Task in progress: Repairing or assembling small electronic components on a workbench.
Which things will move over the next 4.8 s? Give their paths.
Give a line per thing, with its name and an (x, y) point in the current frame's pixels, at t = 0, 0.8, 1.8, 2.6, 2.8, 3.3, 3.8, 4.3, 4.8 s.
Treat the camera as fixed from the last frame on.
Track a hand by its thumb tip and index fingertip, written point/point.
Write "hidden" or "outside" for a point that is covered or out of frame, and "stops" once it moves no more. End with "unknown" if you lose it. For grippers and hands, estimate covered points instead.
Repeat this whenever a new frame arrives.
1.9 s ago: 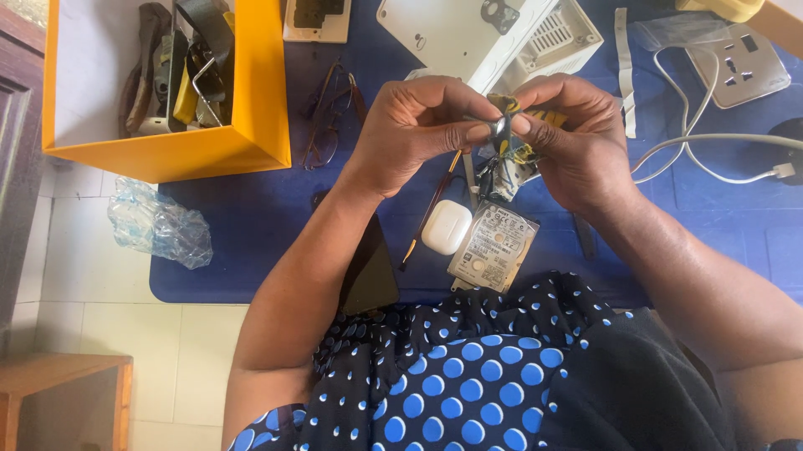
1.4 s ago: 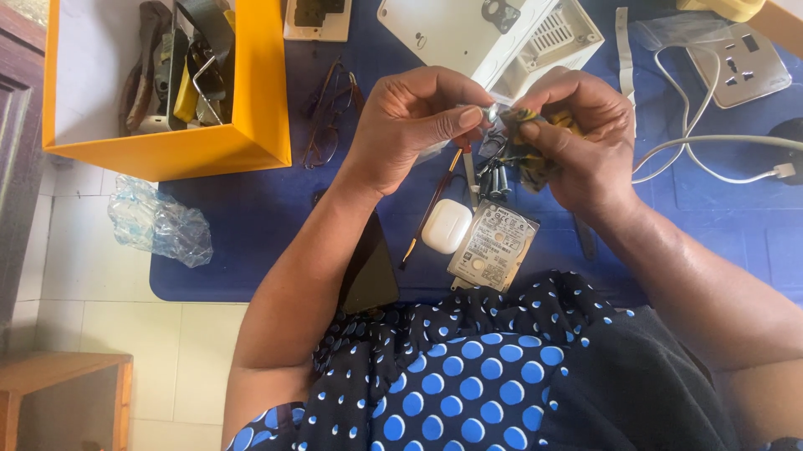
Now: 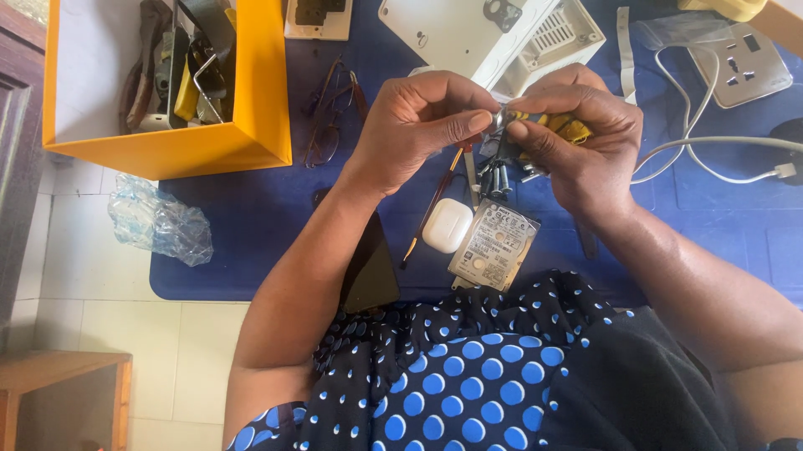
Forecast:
left hand: (483, 121)/(492, 110) (485, 118)/(494, 104) (484, 122)/(491, 112) (484, 118)/(482, 108) (489, 120)/(485, 111) (499, 124)/(496, 113) (497, 124)/(496, 111) (490, 121)/(487, 96) (497, 125)/(504, 103)
right hand: (514, 134)/(521, 122) (511, 132)/(535, 123) (516, 122)/(529, 106) (513, 126)/(523, 114) (510, 127)/(519, 112) (523, 113)/(523, 103) (527, 106)/(523, 101) (521, 112)/(519, 106) (516, 120)/(521, 106)

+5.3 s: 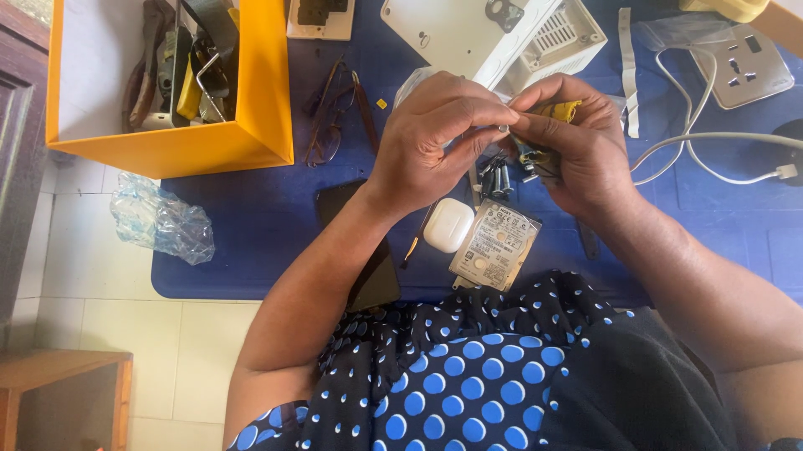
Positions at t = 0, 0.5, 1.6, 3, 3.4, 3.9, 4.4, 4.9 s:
silver metal bolt: (502, 127) (498, 108) hidden (499, 111) (503, 114) (496, 107) (494, 102) (503, 109)
left hand: (503, 132)/(512, 119) (489, 112)/(501, 95) (485, 119)/(502, 105) (495, 127)/(508, 97) (495, 131)/(512, 100) (491, 123)/(507, 88) (490, 117)/(497, 93) (491, 121)/(502, 86)
right hand: (522, 115)/(522, 109) (522, 116)/(528, 105) (518, 120)/(525, 106) (523, 118)/(527, 105) (526, 113)/(530, 100) (531, 105)/(535, 96) (512, 124)/(527, 107) (518, 119)/(534, 105)

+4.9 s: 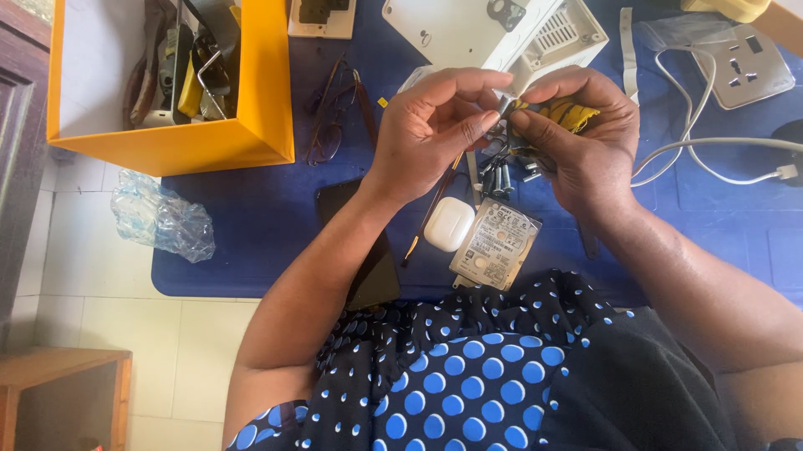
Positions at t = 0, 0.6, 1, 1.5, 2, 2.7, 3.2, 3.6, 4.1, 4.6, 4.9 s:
silver metal bolt: (506, 108) (507, 112) (501, 102) (496, 106) (477, 86) (494, 104) (495, 111) (486, 100) (491, 101) (499, 110) (500, 112)
left hand: (493, 120)/(505, 85) (499, 127)/(517, 95) (493, 120)/(509, 82) (491, 120)/(505, 84) (476, 100)/(479, 76) (490, 116)/(499, 97) (494, 124)/(503, 105) (481, 109)/(478, 91) (483, 110)/(490, 96) (488, 116)/(494, 104) (488, 116)/(497, 105)
right hand: (520, 118)/(537, 105) (524, 112)/(536, 98) (515, 121)/(524, 107) (507, 132)/(516, 118) (515, 120)/(527, 108) (506, 129)/(518, 122) (515, 117)/(528, 105) stops

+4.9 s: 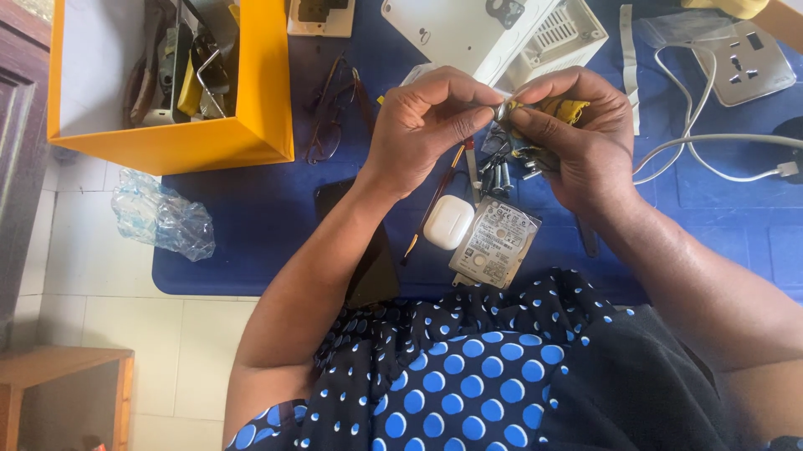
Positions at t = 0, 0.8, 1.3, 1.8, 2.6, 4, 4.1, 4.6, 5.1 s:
right hand: (521, 116)/(530, 102) (526, 110)/(535, 97) (529, 110)/(540, 98) (511, 124)/(524, 108) (518, 122)/(533, 104) (521, 116)/(536, 101) (522, 116)/(536, 100) (519, 120)/(533, 105) (505, 133)/(516, 116)

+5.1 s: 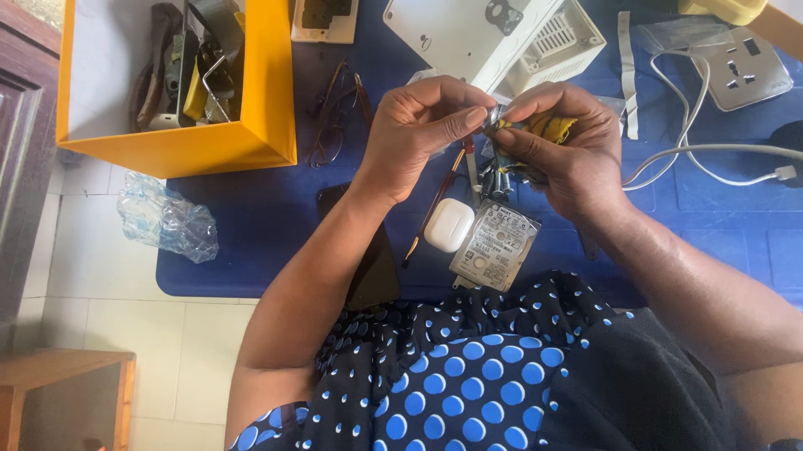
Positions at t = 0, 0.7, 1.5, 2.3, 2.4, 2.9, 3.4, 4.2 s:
yellow and dark patterned cloth: (542, 132) (543, 130) (538, 131) (497, 151) (482, 158) hidden hidden (513, 144)
silver metal bolt: (492, 115) (493, 120) (447, 98) (430, 100) (423, 100) (418, 90) (431, 111) (433, 127)
left hand: (476, 115)/(486, 108) (478, 119)/(484, 117) (459, 103)/(460, 97) (448, 107)/(442, 100) (443, 107)/(436, 100) (434, 97)/(427, 90) (434, 114)/(426, 107) (454, 121)/(441, 116)
right hand: (505, 138)/(516, 121) (509, 131)/(520, 116) (504, 132)/(514, 118) (466, 157)/(458, 118) (465, 160)/(451, 127) (463, 178)/(441, 157) (467, 179)/(443, 156) (510, 145)/(485, 140)

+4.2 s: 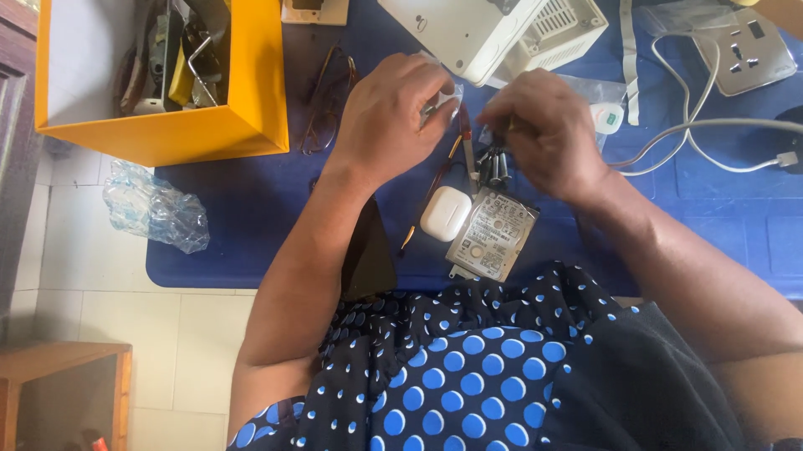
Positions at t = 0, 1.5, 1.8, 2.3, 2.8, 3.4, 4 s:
yellow and dark patterned cloth: (517, 125) (515, 168) (534, 137) (540, 139) (545, 112) (538, 119) (545, 129)
silver metal bolt: hidden (479, 162) (487, 137) (496, 137) (492, 130) stops
left hand: (455, 101)/(441, 95) (477, 120)/(468, 114) (465, 133)/(481, 118) (492, 149)/(485, 126) (486, 144)/(478, 133) (486, 139)/(476, 127) (481, 139)/(471, 130)
right hand: (514, 126)/(488, 121) (499, 183)/(491, 173) (502, 173)/(499, 163) (513, 137)/(510, 121) (520, 134)/(528, 109) (503, 123)/(508, 109) (501, 128)/(508, 124)

